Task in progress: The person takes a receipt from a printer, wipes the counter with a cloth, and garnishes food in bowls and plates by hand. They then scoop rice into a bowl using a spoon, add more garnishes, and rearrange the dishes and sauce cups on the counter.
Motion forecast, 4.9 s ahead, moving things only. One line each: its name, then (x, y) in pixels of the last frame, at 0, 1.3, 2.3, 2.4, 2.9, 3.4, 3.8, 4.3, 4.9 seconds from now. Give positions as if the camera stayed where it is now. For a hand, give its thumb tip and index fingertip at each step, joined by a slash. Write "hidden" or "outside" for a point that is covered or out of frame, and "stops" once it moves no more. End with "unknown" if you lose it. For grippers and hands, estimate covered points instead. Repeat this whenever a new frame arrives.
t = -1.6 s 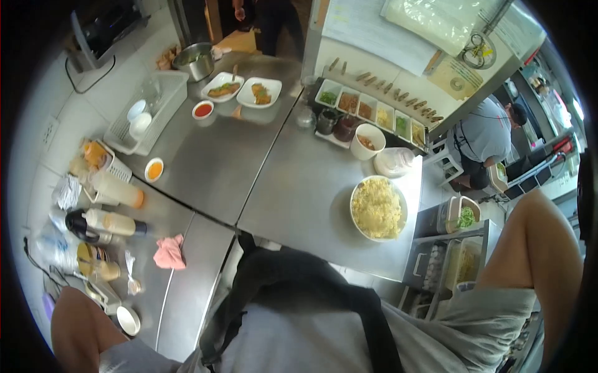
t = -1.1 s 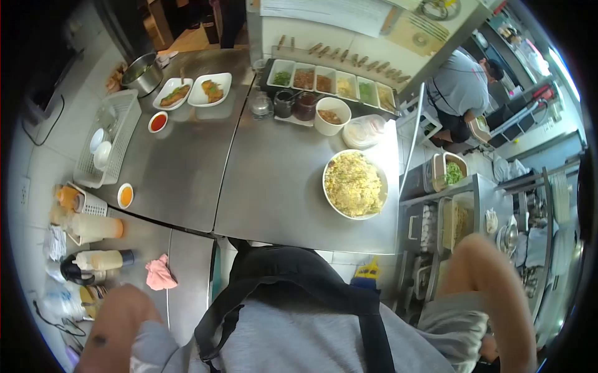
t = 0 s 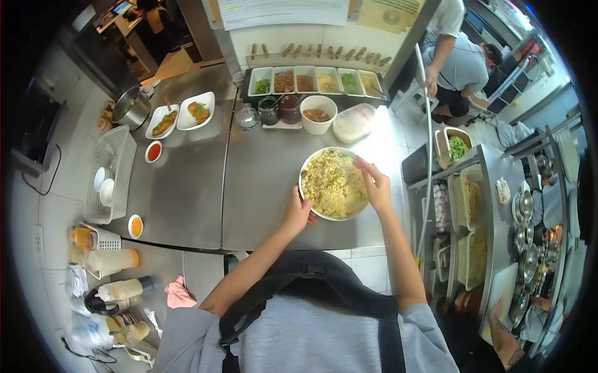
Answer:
large white bowl of fried rice: (335, 184) hidden (307, 190) stops
white plastic rice paddle: hidden outside outside outside outside (275, 169) (290, 182) (273, 175) (303, 157)
left hand: (309, 200)/(301, 186) outside outside outside outside (277, 280)/(276, 272) (280, 248)/(281, 241) (255, 230)/(257, 224) (255, 184)/(258, 180)
right hand: (363, 169)/(357, 159) (176, 312)/(165, 309) (196, 333)/(189, 329) (194, 336)/(186, 332) (173, 367)/(165, 362) (306, 190)/(290, 177) (312, 158)/(293, 166) (294, 150)/(281, 160) (342, 154)/(320, 149)

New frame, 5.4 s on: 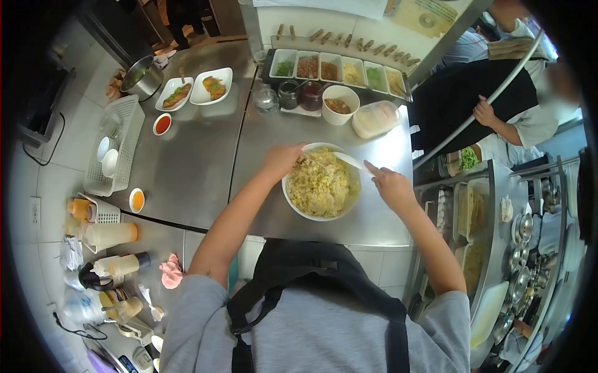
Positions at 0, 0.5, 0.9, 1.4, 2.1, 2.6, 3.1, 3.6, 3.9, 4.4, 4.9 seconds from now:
large white bowl of fried rice: (321, 182) (317, 187) (310, 188) (304, 188) stops
white plastic rice paddle: (353, 162) (344, 181) (334, 183) (330, 188) (320, 196) (319, 199) (161, 301) (148, 352) outside outside hidden
left hand: (302, 154)/(306, 144) (281, 191)/(282, 187) (288, 214)/(289, 206) outside outside outside (191, 327)/(184, 313) (162, 364)/(161, 355) outside outside outside
right hand: (375, 184)/(368, 164) (357, 207)/(357, 186) (344, 212)/(345, 190) (355, 210)/(345, 190) (351, 207)/(337, 195) (333, 225)/(329, 204) (188, 321)/(164, 309) (180, 352)/(160, 347) (192, 321)/(179, 315) (181, 318)/(170, 313) (172, 284)/(163, 283)

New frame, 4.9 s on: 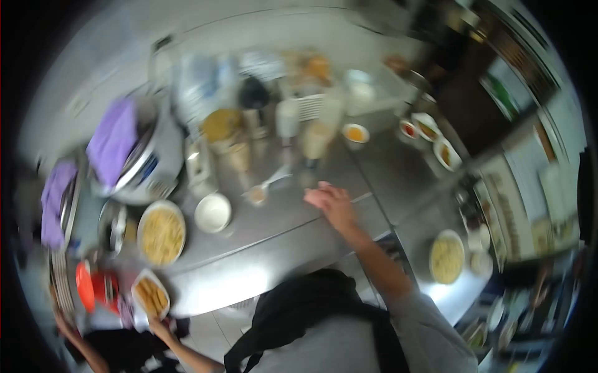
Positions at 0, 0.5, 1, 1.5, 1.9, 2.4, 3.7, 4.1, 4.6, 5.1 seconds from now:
pink cloth: (319, 196) (359, 222) (455, 288) (472, 306) (466, 265) (446, 230) (483, 270) (464, 201) (419, 157) (441, 181)
white square plate of spring rolls: (150, 296) (180, 265) (407, 171) (432, 164) (433, 163) (433, 163) (433, 163) (430, 165) (421, 175) (424, 173)
left hand: (151, 313)/(154, 309) (151, 286)/(150, 281) (384, 167)/(385, 171) (419, 156)/(414, 158) (438, 228)/(432, 228) (450, 229)/(447, 229) (415, 174)/(411, 176) (417, 157)/(413, 160) stops
right hand: (325, 202)/(319, 192) (367, 219)/(365, 212) (481, 286)/(468, 270) (487, 301)/(481, 295) (476, 258)/(471, 256) (455, 226)/(449, 227) (490, 255)/(485, 255) (472, 184)/(472, 186) (423, 154)/(422, 152) (449, 168)/(446, 171)

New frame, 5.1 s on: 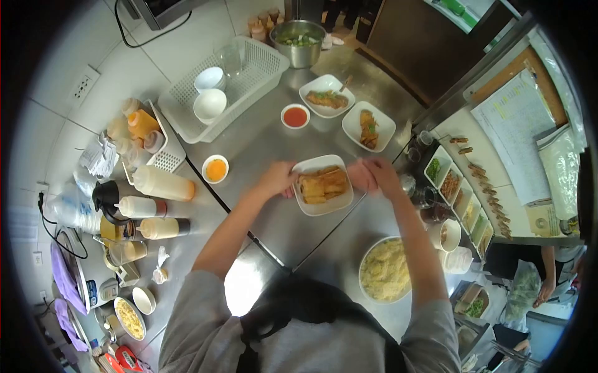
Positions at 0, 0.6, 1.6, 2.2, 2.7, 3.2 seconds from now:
pink cloth: (362, 176) (318, 231) (317, 238) stops
white square plate of spring rolls: (322, 185) (323, 152) (323, 146) stops
wooden clothespin: hidden hidden (502, 202) (475, 256) (432, 276) (409, 311)
left hand: (299, 173)/(301, 172) (294, 153)/(292, 148) (312, 263)/(315, 253) (318, 266)/(321, 249) (311, 290)/(316, 272) (286, 328)/(284, 322)
right hand: (366, 161)/(364, 163) (334, 220)/(337, 210) (496, 205)/(500, 194) (455, 245)/(458, 240) (432, 254)/(450, 234) (295, 321)/(288, 311)

